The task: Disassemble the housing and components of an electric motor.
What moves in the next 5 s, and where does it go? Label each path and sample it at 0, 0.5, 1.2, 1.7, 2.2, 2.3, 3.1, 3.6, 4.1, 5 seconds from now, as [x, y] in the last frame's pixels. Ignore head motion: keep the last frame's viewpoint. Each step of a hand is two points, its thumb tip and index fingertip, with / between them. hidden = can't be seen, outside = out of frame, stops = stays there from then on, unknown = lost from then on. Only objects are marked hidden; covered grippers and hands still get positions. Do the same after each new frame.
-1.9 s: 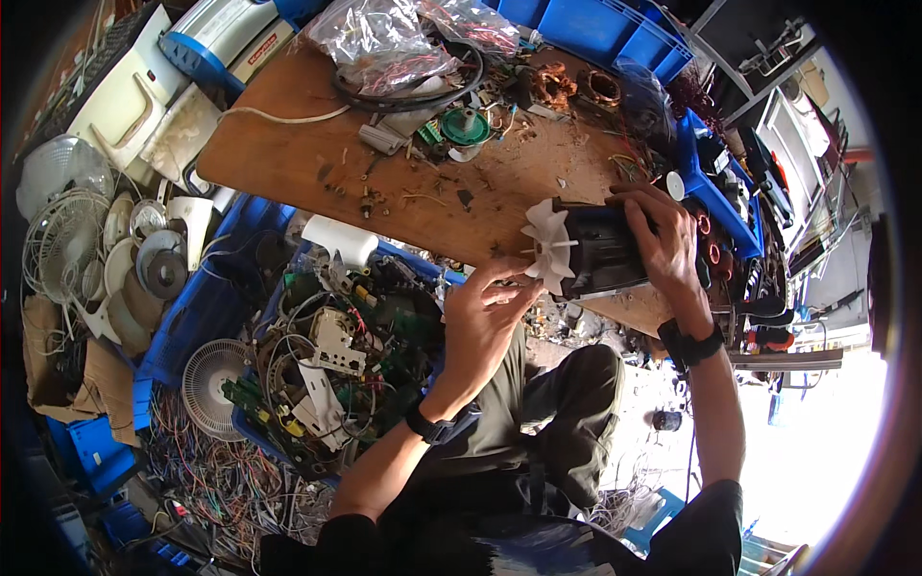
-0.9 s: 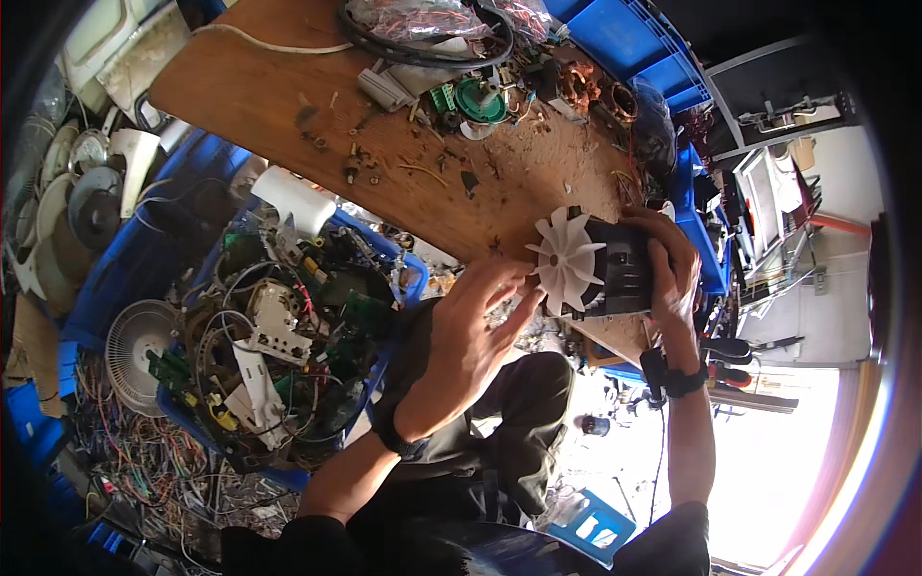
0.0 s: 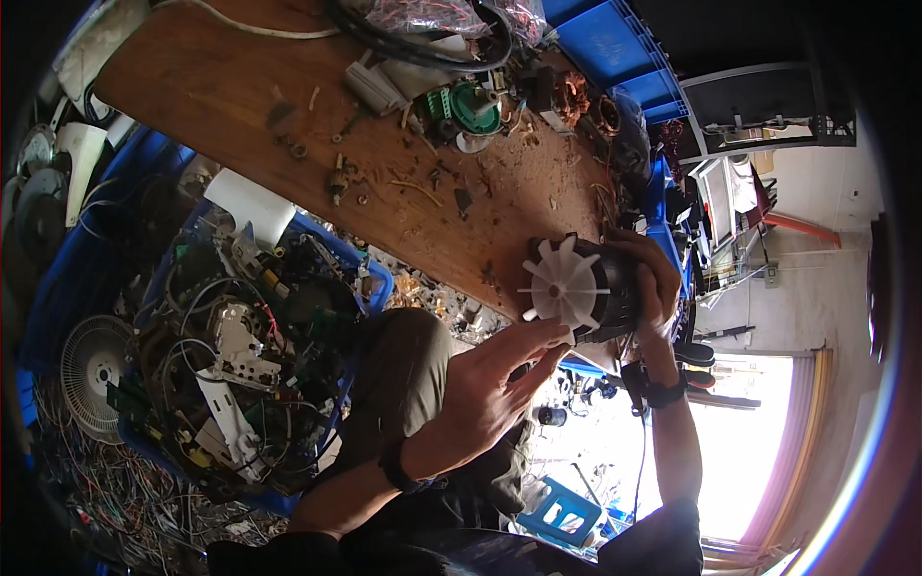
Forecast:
black electric motor with white fan and brass impeller: [595, 289] [598, 291] [587, 289] [586, 290] [569, 286] [570, 285] [565, 284] [580, 284] [583, 283] [589, 283]
left hand: [558, 356]/[563, 323] [535, 325]/[535, 297] [521, 292]/[516, 277] [562, 303]/[558, 255] [525, 277]/[508, 223] [538, 290]/[523, 230] [533, 239]/[509, 218] [507, 244]/[525, 216] [512, 250]/[514, 237] [557, 318]/[608, 260]
right hand: [640, 266]/[618, 244] [635, 267]/[615, 244] [626, 259]/[612, 242] [618, 252]/[610, 240] [610, 254]/[604, 243] [608, 254]/[602, 243] [614, 251]/[605, 241] [625, 249]/[613, 238] [628, 249]/[611, 238] [660, 257]/[647, 237]

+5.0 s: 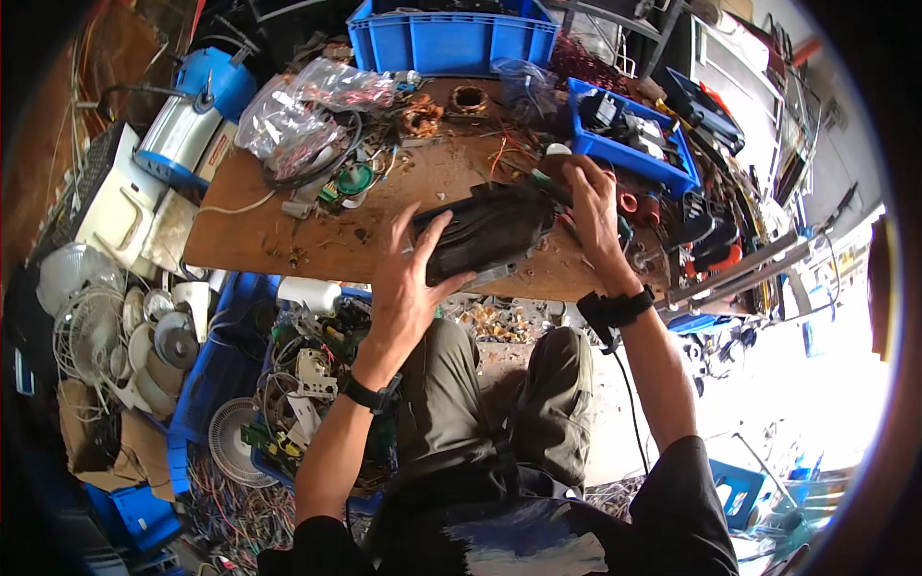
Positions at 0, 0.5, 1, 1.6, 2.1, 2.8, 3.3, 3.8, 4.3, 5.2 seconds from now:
black electric motor with white fan and brass impeller: [483, 233] [474, 233] [465, 228] [458, 223] [475, 223] stops
left hand: [467, 273]/[450, 211] [457, 271]/[445, 205] [461, 256]/[433, 191] [436, 263]/[443, 167] [470, 259]/[484, 178] [484, 270]/[503, 196] [485, 189]/[472, 188] [486, 186]/[469, 195] [488, 185]/[474, 205] [494, 190]/[482, 207]
right hand: [565, 168]/[547, 161] [568, 246]/[559, 215] [574, 384]/[558, 374] [563, 394]/[548, 386] [552, 388]/[538, 379] [494, 239]/[507, 198] [506, 259]/[515, 209] [505, 262]/[520, 209] [544, 291]/[558, 242] [528, 231]/[525, 208]

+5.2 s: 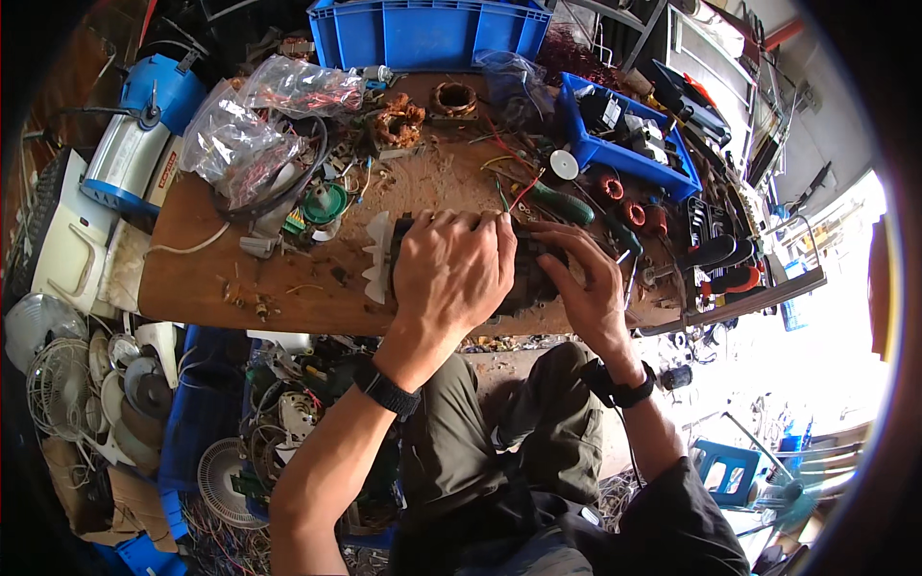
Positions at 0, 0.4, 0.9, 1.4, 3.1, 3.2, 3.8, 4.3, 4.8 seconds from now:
left hand: [505, 216]/[488, 236] [506, 212]/[487, 241] [500, 215]/[480, 241] [496, 215]/[480, 227] [479, 227]/[479, 221] [477, 222]/[477, 219] [471, 220]/[465, 214] [470, 219]/[459, 213] [467, 216]/[454, 211]
right hand: [542, 261]/[538, 234] [539, 261]/[540, 236] [529, 257]/[541, 237] [571, 264]/[567, 237] [508, 353]/[496, 330] [502, 353]/[481, 358] [503, 343]/[490, 353] [493, 348]/[493, 344] [480, 351]/[504, 320]

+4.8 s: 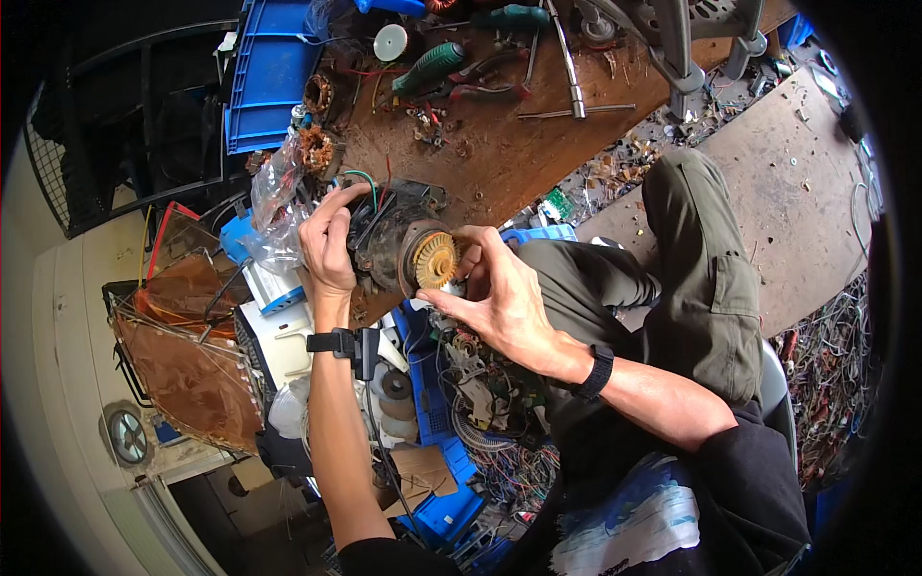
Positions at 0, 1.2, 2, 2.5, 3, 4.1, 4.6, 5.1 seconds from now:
right hand: [426, 295]/[459, 238] [436, 305]/[454, 241] [434, 302]/[457, 247] [438, 302]/[458, 238] [444, 297]/[458, 232] [492, 288]/[498, 251] [462, 322]/[490, 245] [448, 304]/[484, 240]

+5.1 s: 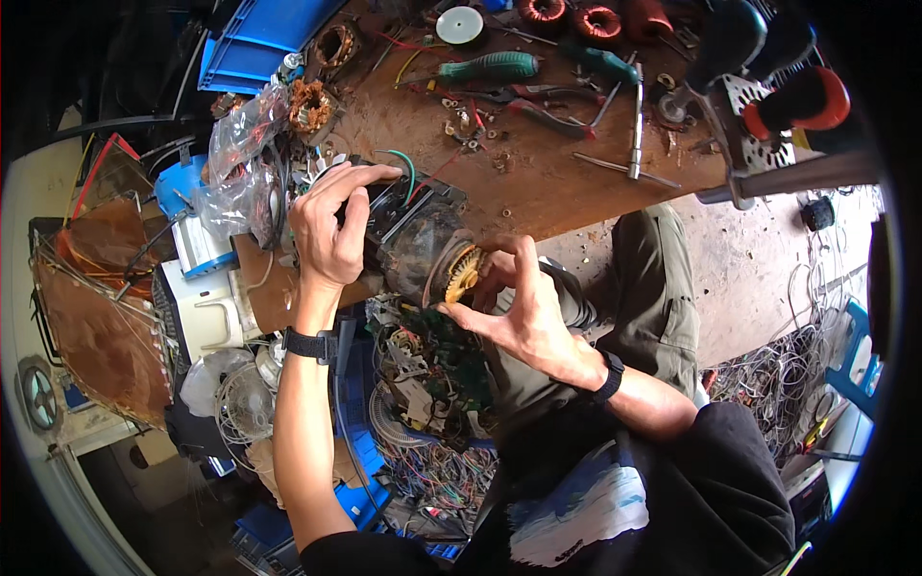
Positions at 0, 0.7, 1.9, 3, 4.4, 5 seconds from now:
right hand: [443, 312]/[492, 254] [438, 303]/[482, 253] [452, 294]/[478, 266] [473, 315]/[487, 281] [471, 289]/[478, 272] [468, 285]/[481, 268]

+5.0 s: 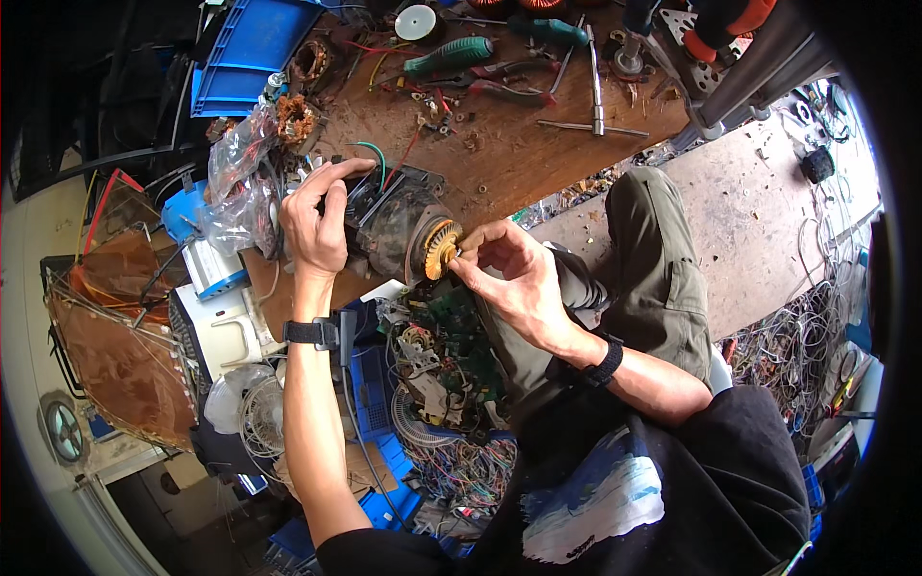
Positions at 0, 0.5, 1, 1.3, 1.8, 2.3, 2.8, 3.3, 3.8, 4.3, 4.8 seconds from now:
right hand: [455, 265]/[466, 247] [429, 303]/[462, 225] [427, 289]/[471, 246] [430, 293]/[468, 240] [443, 296]/[468, 232] [459, 309]/[482, 230] [458, 295]/[491, 222] [446, 278]/[475, 225] [449, 272]/[474, 243] [457, 257]/[474, 237] [441, 276]/[474, 230]

